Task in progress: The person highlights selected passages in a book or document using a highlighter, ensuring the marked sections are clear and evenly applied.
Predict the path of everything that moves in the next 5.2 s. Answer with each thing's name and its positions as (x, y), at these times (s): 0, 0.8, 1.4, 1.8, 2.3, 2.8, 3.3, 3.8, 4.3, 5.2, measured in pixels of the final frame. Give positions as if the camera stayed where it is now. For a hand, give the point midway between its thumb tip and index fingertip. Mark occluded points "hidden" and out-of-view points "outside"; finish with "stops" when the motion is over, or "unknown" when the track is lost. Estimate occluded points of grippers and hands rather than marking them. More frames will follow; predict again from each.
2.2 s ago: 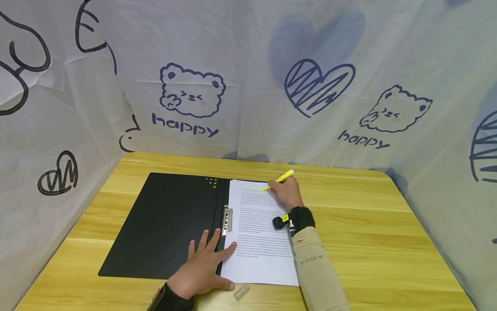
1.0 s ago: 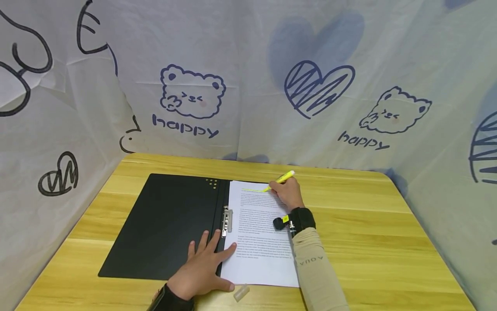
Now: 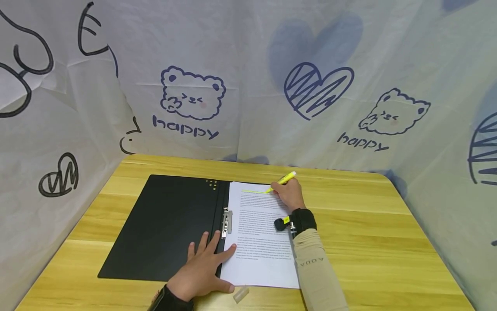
yellow highlighter: (282, 181) (283, 181) (284, 181) (285, 181) (287, 181) (289, 181) (290, 181) stops
right hand: (271, 186) (273, 185) (273, 185) (275, 185) (276, 185) (278, 185) (279, 185) stops

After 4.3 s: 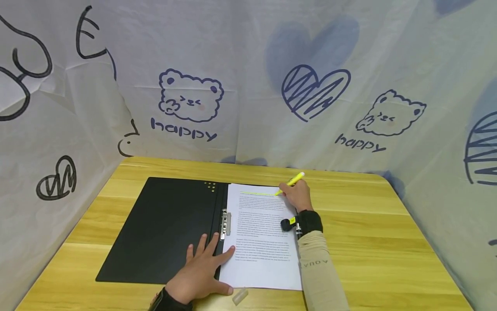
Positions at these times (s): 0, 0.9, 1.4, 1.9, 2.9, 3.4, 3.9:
yellow highlighter: (291, 182) (292, 182) (294, 183) (294, 182) (296, 182) (297, 183) (303, 181)
right hand: (280, 186) (281, 186) (282, 186) (283, 186) (284, 186) (285, 186) (290, 181)

